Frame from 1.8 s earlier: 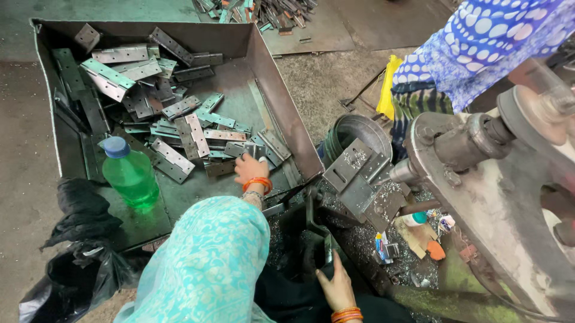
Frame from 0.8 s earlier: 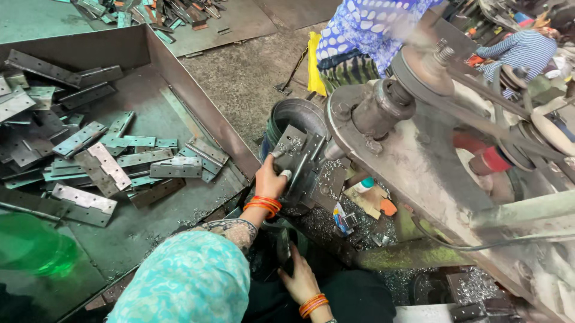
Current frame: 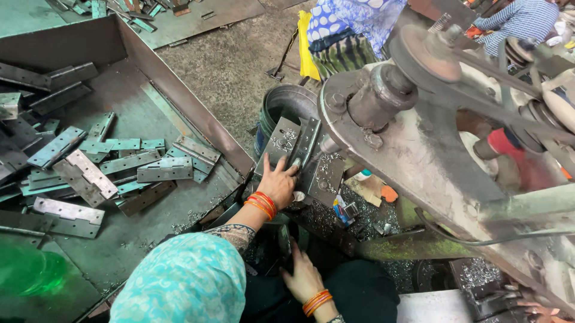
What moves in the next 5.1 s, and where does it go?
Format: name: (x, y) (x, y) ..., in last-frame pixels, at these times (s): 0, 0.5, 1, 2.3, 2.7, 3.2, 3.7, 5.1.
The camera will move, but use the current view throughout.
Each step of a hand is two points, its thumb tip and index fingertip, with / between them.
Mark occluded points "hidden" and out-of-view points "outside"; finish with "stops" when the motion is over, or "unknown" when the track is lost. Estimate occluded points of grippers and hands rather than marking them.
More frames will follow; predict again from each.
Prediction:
steel butt hinge: (305, 151) (305, 152) (306, 157) (310, 143) (310, 149) (297, 182) (299, 193) (302, 174)
left hand: (292, 195)/(293, 179) (290, 194)/(287, 189) (290, 184)/(287, 180) (299, 176)/(297, 166) (299, 176)/(299, 163) (280, 219)/(278, 208) (287, 201)/(291, 191) (291, 209)/(287, 194)
right hand: (281, 273)/(295, 240) (275, 272)/(291, 242) (266, 277)/(283, 249) (273, 278)/(289, 250) (276, 276)/(292, 245) (282, 266)/(295, 235) (291, 252)/(301, 233) (294, 249)/(307, 219)

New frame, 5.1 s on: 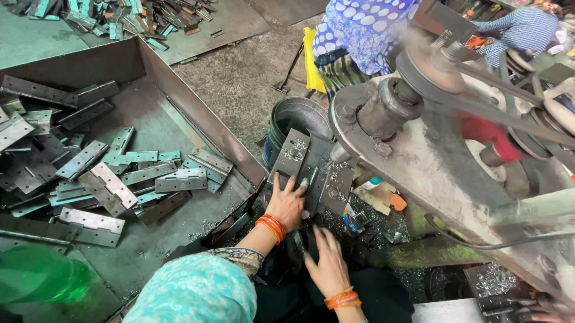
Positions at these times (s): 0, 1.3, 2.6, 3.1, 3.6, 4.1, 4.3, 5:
steel butt hinge: (311, 182) (313, 163) (325, 156) (316, 157) (316, 157) (316, 157) (316, 157) hidden
steel butt hinge: (181, 180) (181, 180) (181, 180) (181, 180) (181, 179) (206, 157) (249, 173) (317, 165)
dark metal drill feed lever: (299, 247) (292, 254) (293, 263) (300, 254) (303, 253) (295, 254) stops
left hand: (301, 217)/(297, 202) (304, 192)/(302, 188) (317, 184)/(312, 178) (225, 168)/(220, 160) (203, 172)/(202, 167) (202, 161)/(199, 145) (244, 166)/(237, 145) (306, 207)/(298, 191)
right hand: (305, 255)/(317, 226) (284, 288)/(299, 260) (287, 286)/(302, 261) (299, 279)/(308, 251) (301, 276)/(310, 247) (291, 276)/(302, 247) stops

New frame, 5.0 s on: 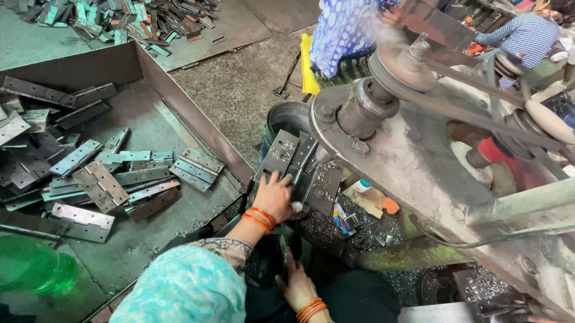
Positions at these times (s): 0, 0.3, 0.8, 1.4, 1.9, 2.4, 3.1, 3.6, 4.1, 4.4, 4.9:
steel butt hinge: (303, 166) (302, 163) (301, 158) (299, 166) (300, 169) (302, 165) (303, 160) (303, 159) (307, 157) (309, 163) (294, 183)
dark metal drill feed lever: (283, 253) (284, 250) (277, 257) (276, 258) (275, 263) (283, 255) (281, 253) (272, 260) (275, 264) (279, 266) (283, 253)
left hand: (293, 208)/(287, 193) (284, 206)/(284, 196) (292, 201)/(288, 197) (295, 196)/(290, 193) (294, 196)/(292, 192) (298, 188)/(295, 187) (299, 189)/(294, 182) (296, 184)/(295, 178) (297, 184)/(296, 178) (296, 186)/(295, 182) (287, 214)/(281, 211)
right hand: (277, 276)/(291, 246) (281, 277)/(293, 246) (271, 283)/(286, 255) (272, 287)/(287, 259) (270, 287)/(285, 260) (282, 279)/(295, 253) (280, 281)/(292, 255) (272, 283)/(284, 256) (271, 288)/(286, 262) (274, 290)/(290, 263) (283, 271)/(294, 244)

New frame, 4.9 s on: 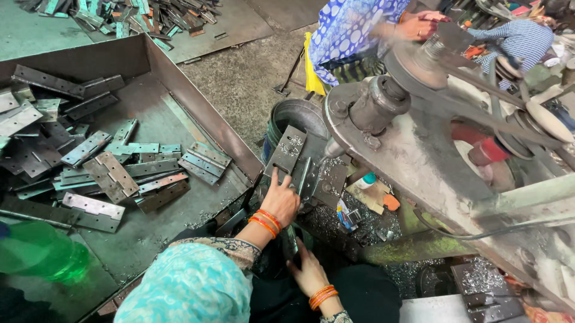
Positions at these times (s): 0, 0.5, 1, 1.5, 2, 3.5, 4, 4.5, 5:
steel butt hinge: (304, 178) (304, 184) (335, 188) (305, 181) (308, 173) (308, 166) (308, 163) (312, 162) (315, 161)
dark metal drill feed lever: (291, 245) (290, 245) (291, 242) (291, 242) (288, 255) (283, 255) (287, 250) (292, 247) (286, 255)
left hand: (294, 207)/(288, 205) (296, 200)/(295, 194) (312, 180)/(310, 172) (299, 209)/(294, 193) (295, 194)/(296, 187) (297, 186)/(295, 181) (299, 184)/(297, 181) (303, 184)/(301, 181) (305, 189)/(303, 186)
right hand: (288, 263)/(299, 237) (287, 262)/(298, 239) (345, 206)/(348, 204) (304, 218)/(306, 202) (281, 279)/(299, 251) (275, 276)/(291, 248) (281, 273)/(295, 245) (287, 273)/(300, 245) (275, 284)/(291, 256)

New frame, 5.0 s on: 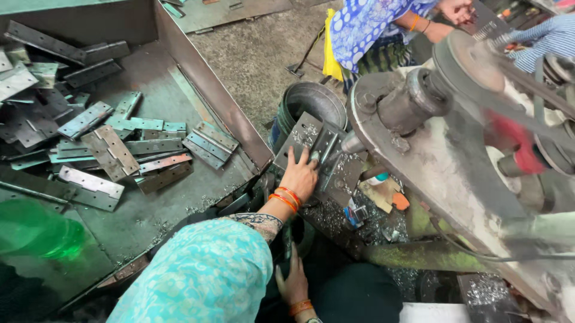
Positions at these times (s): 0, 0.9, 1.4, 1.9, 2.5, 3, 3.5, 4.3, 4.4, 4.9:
steel butt hinge: (210, 144) (210, 144) (204, 142) (217, 136) (205, 145) (218, 135) (314, 167) (323, 154) (326, 150) (325, 148)
dark metal drill feed lever: (287, 246) (287, 245) (298, 241) (305, 237) (301, 238) (296, 239) (293, 236) (295, 236) (295, 235) (293, 240)
left hand: (314, 180)/(312, 176) (311, 166)/(310, 155) (216, 144)/(207, 132) (230, 144)/(234, 138) (224, 163)/(222, 144) (216, 141)/(214, 120) (300, 165)/(298, 140) (301, 201)/(304, 185) (303, 196)/(305, 184) (310, 178)/(309, 172)
right hand: (274, 273)/(293, 247) (281, 265)/(299, 241) (293, 260)/(307, 232) (301, 263)/(314, 233) (297, 259)/(311, 230) (289, 257)/(304, 229) (288, 255)/(303, 227) (288, 258)/(303, 228) (289, 258)/(304, 227) (286, 266)/(301, 236)

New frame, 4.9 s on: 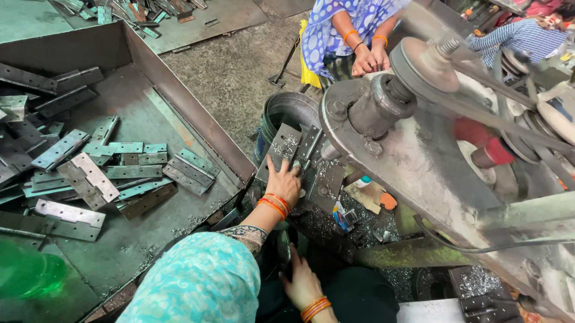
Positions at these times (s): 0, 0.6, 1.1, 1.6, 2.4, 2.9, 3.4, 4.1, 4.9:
steel butt hinge: (307, 156) (313, 154) (304, 160) (306, 160) (314, 161) (308, 153) (308, 149) (299, 185) (330, 187)
left hand: (296, 187)/(296, 180) (298, 191)/(295, 185) (297, 187)/(294, 179) (299, 184)/(294, 178) (304, 186)/(301, 180) (303, 176)/(298, 168) (300, 173)/(297, 166) (285, 213)/(285, 202) (297, 175)/(294, 163)
right hand: (280, 277)/(293, 245) (283, 274)/(297, 245) (275, 276)/(290, 246) (270, 277)/(286, 250) (268, 284)/(285, 256) (282, 276)/(295, 247) (273, 278)/(290, 248) (281, 267)/(293, 237) (342, 206)/(349, 204)

